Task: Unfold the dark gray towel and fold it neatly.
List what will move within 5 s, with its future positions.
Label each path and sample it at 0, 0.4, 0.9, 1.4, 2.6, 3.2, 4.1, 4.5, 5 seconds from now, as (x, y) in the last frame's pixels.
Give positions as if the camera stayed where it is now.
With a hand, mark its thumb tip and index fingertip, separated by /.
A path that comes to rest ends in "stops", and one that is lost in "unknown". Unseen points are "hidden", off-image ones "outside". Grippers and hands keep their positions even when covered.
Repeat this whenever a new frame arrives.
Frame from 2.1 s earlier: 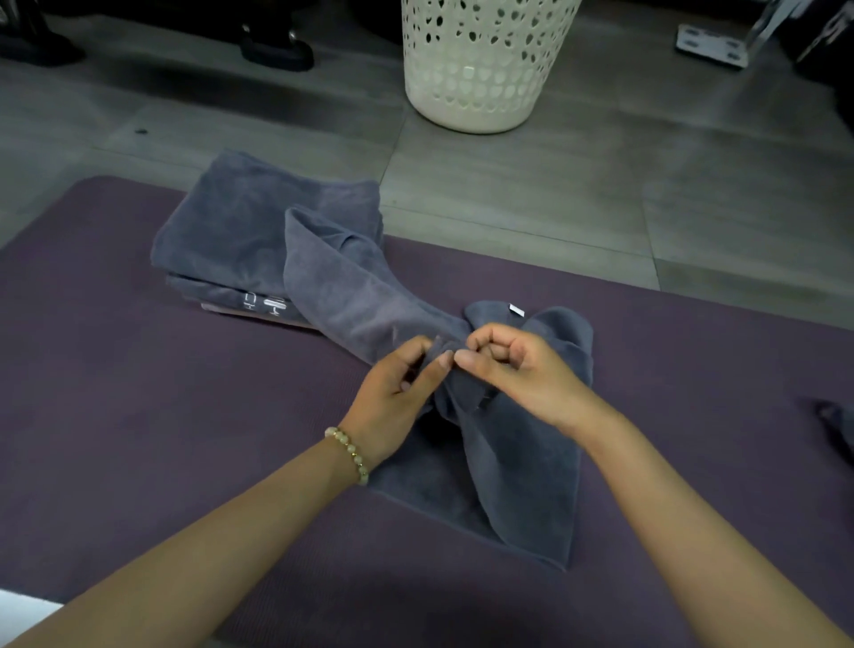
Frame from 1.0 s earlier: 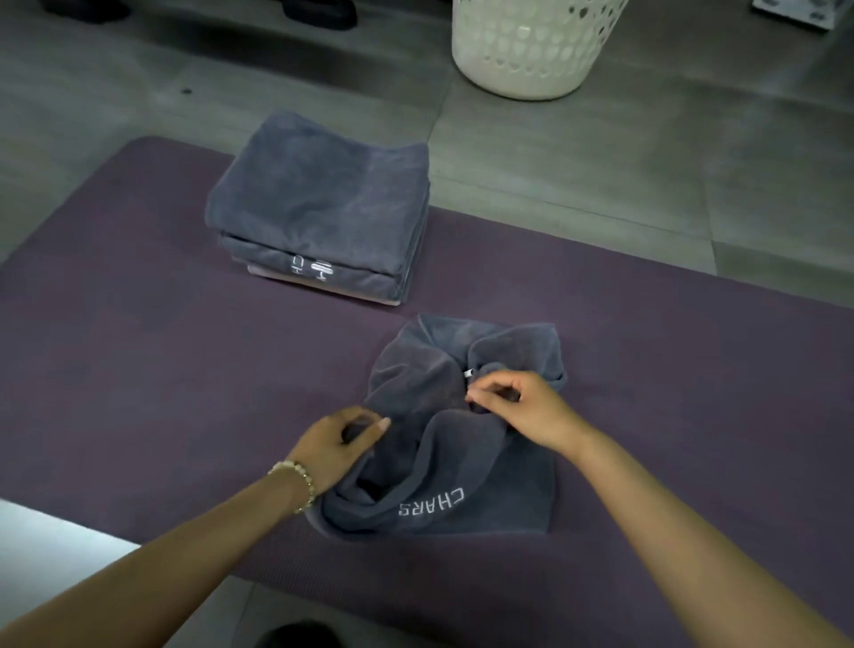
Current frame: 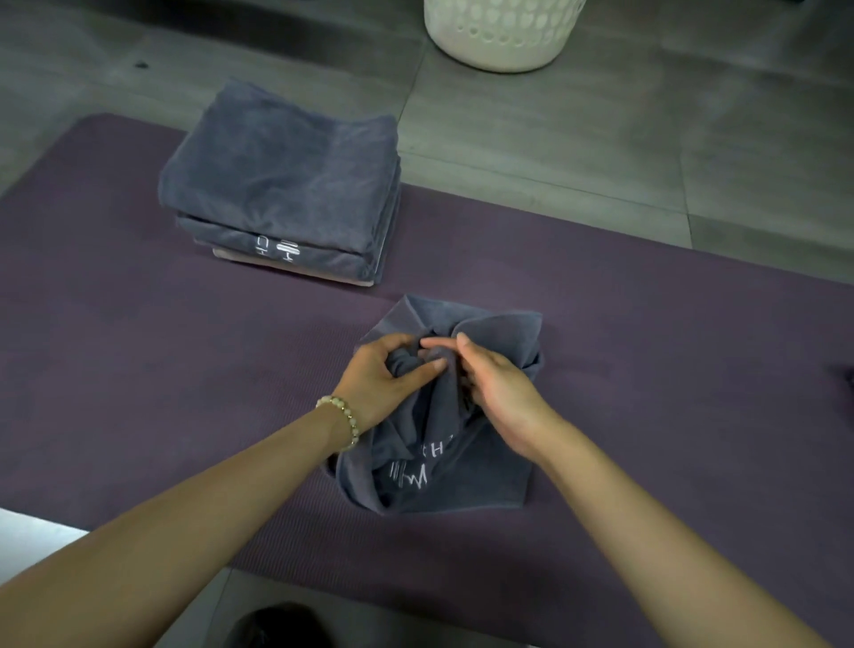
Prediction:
dark gray towel with white logo: (440, 408) (434, 412) (436, 372) hidden hidden hidden hidden hidden outside
left hand: (440, 362)/(434, 355) (409, 345)/(405, 343) (402, 254)/(405, 254) unknown
right hand: (456, 337)/(420, 344) (463, 364)/(451, 371) (503, 395)/(498, 394) outside unknown

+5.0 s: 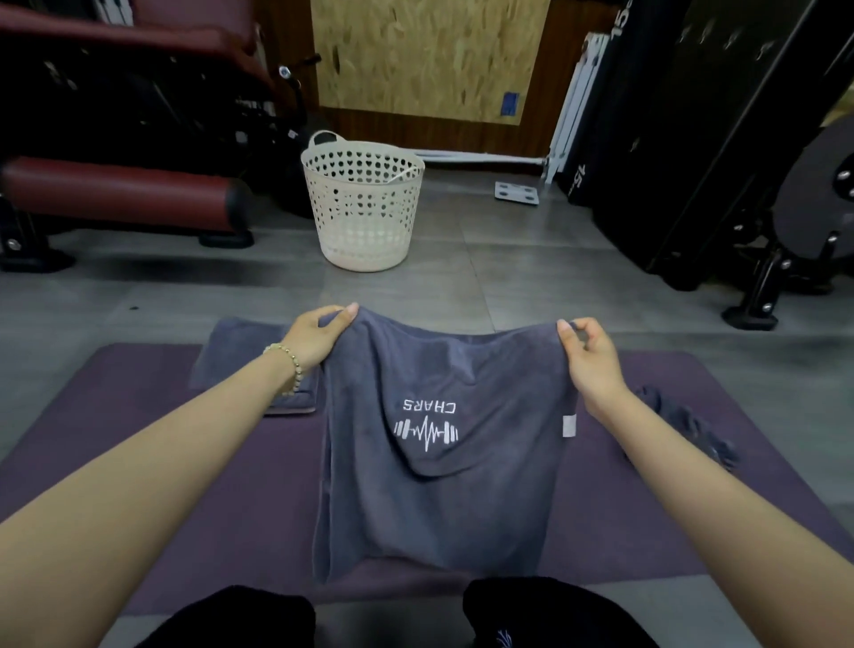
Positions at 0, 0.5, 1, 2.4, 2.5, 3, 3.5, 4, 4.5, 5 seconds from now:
dark gray towel with white logo: (440, 448) (442, 430) (434, 460) (438, 441) (439, 423) (439, 416) (435, 432) (430, 461) (430, 457) (430, 449)
left hand: (358, 306)/(364, 319) (388, 333)/(389, 336) (377, 444)/(353, 457) (366, 454)/(368, 459) (364, 426)/(366, 426) (375, 428)/(354, 438) (368, 434)/(362, 443) (362, 443)/(353, 433) (357, 426)/(355, 435) (366, 401)/(357, 411)
right hand: (560, 321)/(560, 332) (534, 337)/(537, 342) (502, 455)/(516, 446) (514, 481)/(511, 488) (523, 452)/(518, 454) (507, 447)/(515, 458) (503, 458)/(509, 467) (510, 466)/(521, 465) (518, 450)/(518, 450) (505, 414)/(511, 417)

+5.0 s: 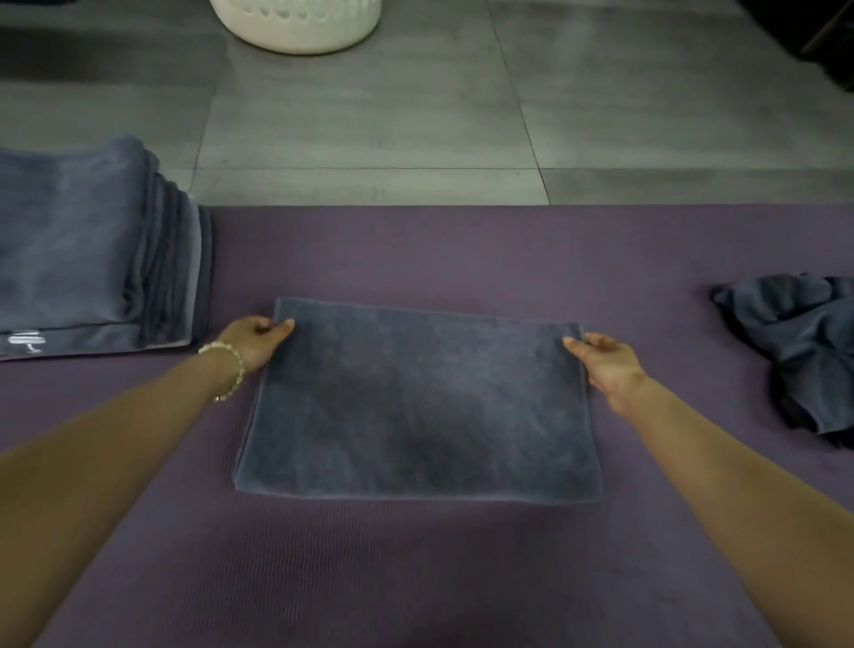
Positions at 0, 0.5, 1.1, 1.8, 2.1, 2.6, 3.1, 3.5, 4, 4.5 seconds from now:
dark gray towel with white logo: (422, 404) (417, 396) (421, 392) (422, 394) (431, 393) (485, 383) (499, 385) (492, 393) (503, 391) (454, 301)
left hand: (294, 319)/(284, 334) (265, 352)/(261, 360) (263, 406)/(264, 423) (284, 422)/(259, 440) (299, 395)/(301, 388) (498, 403)/(503, 369) (492, 447)/(469, 388) (473, 428)/(433, 406) (517, 426)/(500, 415) (180, 285)/(188, 279)
right hand: (561, 336)/(569, 337) (573, 359)/(577, 381) (572, 420)/(576, 440) (513, 478)/(510, 418) (515, 478)/(513, 417) (585, 389)/(525, 405) (587, 376)/(589, 371) (574, 438)/(594, 437) (547, 448)/(506, 463) (431, 295)/(434, 270)

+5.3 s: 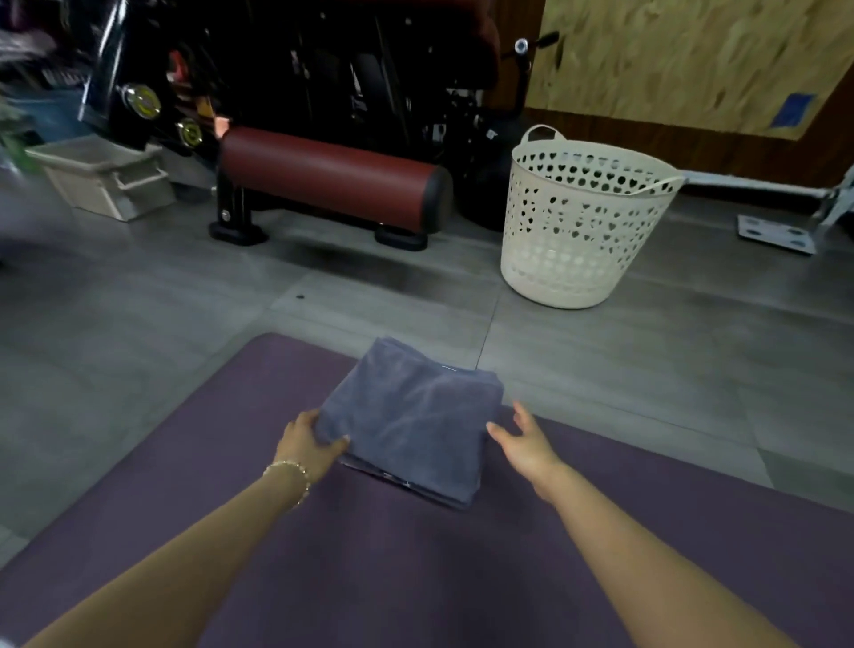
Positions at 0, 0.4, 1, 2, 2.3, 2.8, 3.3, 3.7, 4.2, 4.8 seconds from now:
left hand: (350, 443)/(320, 418) (484, 445)/(454, 401) outside/(801, 598) outside outside outside unknown
right hand: (484, 423)/(507, 402) (593, 489)/(607, 445) outside outside outside outside unknown

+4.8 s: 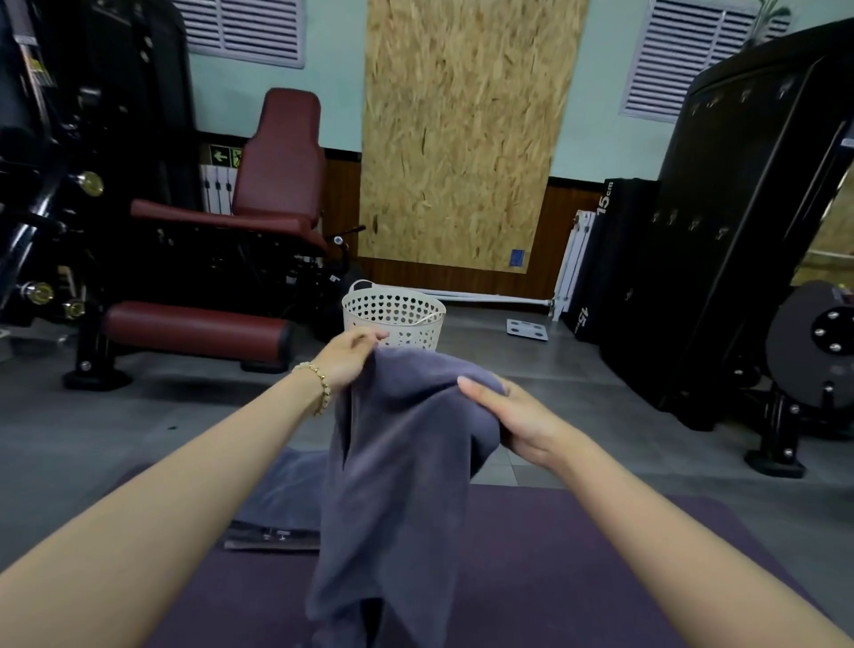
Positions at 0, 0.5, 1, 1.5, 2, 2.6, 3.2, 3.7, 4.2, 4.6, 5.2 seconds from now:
dark gray towel with white logo: (400, 481) (451, 522) (411, 480) (424, 519) (433, 414) (477, 370) (408, 553) (386, 573) (413, 615) (421, 621) (480, 623)
left hand: (378, 334)/(390, 340) (469, 409)/(456, 372) (443, 328)/(442, 354) (444, 365)/(453, 354) (505, 240)/(498, 260) (343, 145)/(342, 168) (277, 459)/(272, 483) (308, 487)/(310, 493) (445, 552)/(444, 556) (488, 606)/(457, 611) (545, 586)/(530, 602)
right hand: (459, 379)/(446, 372) (471, 362)/(452, 371) (450, 397)/(435, 396) (461, 382)/(437, 394) (495, 328)/(478, 335) (571, 237)/(540, 262) (441, 462)/(434, 485) (412, 486)/(412, 499) (478, 584)/(478, 583) (522, 610)/(541, 632) (597, 645)/outside

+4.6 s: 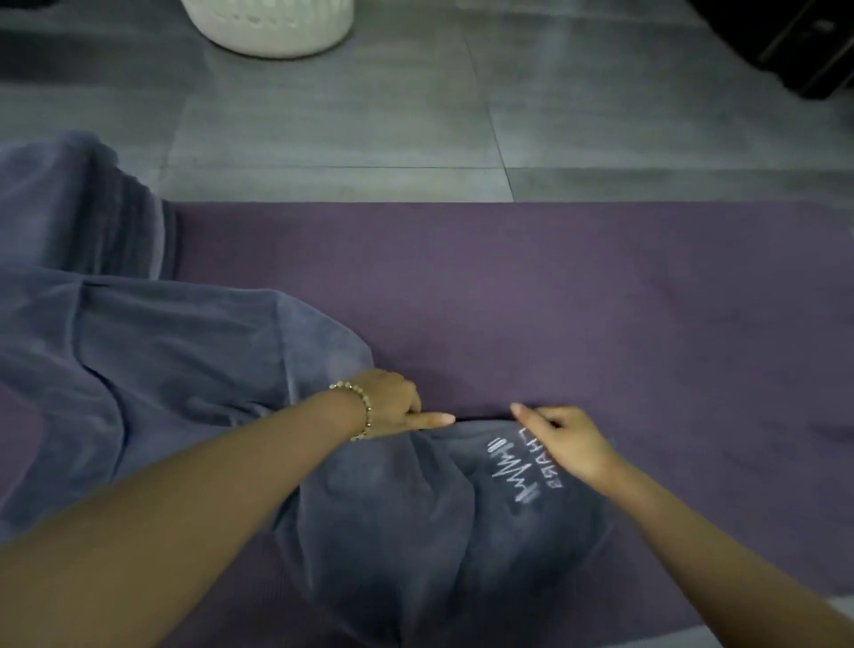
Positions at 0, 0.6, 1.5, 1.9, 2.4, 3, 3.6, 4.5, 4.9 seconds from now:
dark gray towel with white logo: (320, 454) (426, 443) (526, 371) (442, 321) (429, 341) (459, 360) (412, 370) (319, 368) (270, 373)
left hand: (448, 413)/(393, 422) (554, 369)/(522, 394) (638, 210)/(636, 223) (584, 390)/(561, 359) (629, 395)/(635, 379) (632, 445)/(629, 423) (574, 333)/(599, 372) (79, 472)/(15, 452) (15, 591)/(53, 559)
right hand: (510, 409)/(540, 442) (637, 459)/(661, 512) (751, 332)/(729, 335) (684, 399)/(681, 392) (661, 360)/(584, 375) (741, 428)/(710, 429) (635, 385)/(635, 370) (131, 472)/(115, 433) outside/(9, 467)

